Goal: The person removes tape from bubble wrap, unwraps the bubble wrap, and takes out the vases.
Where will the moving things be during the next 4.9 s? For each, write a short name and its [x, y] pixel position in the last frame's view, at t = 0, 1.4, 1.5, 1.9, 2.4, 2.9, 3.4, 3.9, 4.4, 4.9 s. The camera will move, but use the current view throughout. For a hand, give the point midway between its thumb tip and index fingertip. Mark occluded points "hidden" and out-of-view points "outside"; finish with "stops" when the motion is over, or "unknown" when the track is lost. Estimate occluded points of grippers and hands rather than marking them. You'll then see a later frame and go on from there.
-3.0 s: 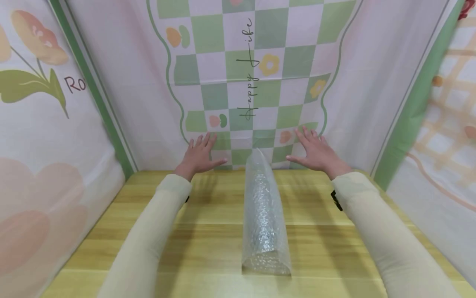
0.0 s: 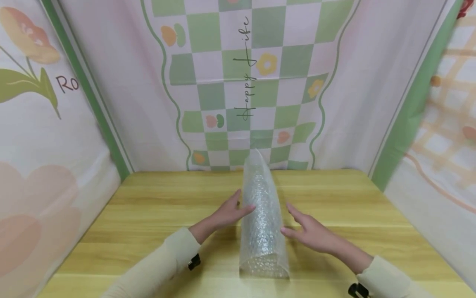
right hand: [294, 214] [284, 220] [284, 221] [285, 223] [288, 224] [289, 222] [290, 221] [291, 221] [291, 218] [288, 204]

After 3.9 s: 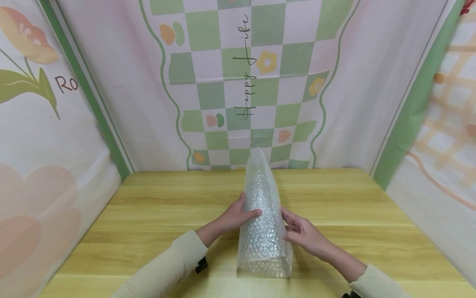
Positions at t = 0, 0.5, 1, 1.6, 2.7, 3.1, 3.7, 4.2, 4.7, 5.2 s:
right hand: [292, 221] [292, 217] [289, 204] [285, 198] [285, 202] [286, 202] [286, 201] [287, 199] [286, 190] [283, 177]

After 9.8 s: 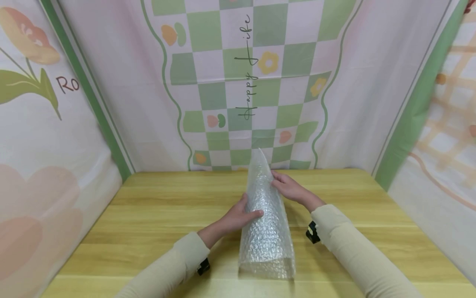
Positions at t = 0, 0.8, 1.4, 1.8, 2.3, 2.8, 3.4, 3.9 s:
clear bubble wrap sheet: [266, 219] [267, 219] [272, 219] [275, 219] stops
right hand: [278, 174] [283, 175] [292, 177] [300, 185] [307, 196] [312, 206] [315, 208] [311, 207]

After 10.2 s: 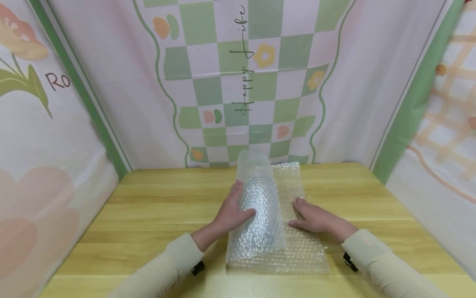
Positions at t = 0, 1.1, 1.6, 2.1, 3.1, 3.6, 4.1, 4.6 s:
left hand: [258, 195] [268, 197] [268, 199] [263, 197] [254, 198] [255, 198] [260, 196] [263, 197]

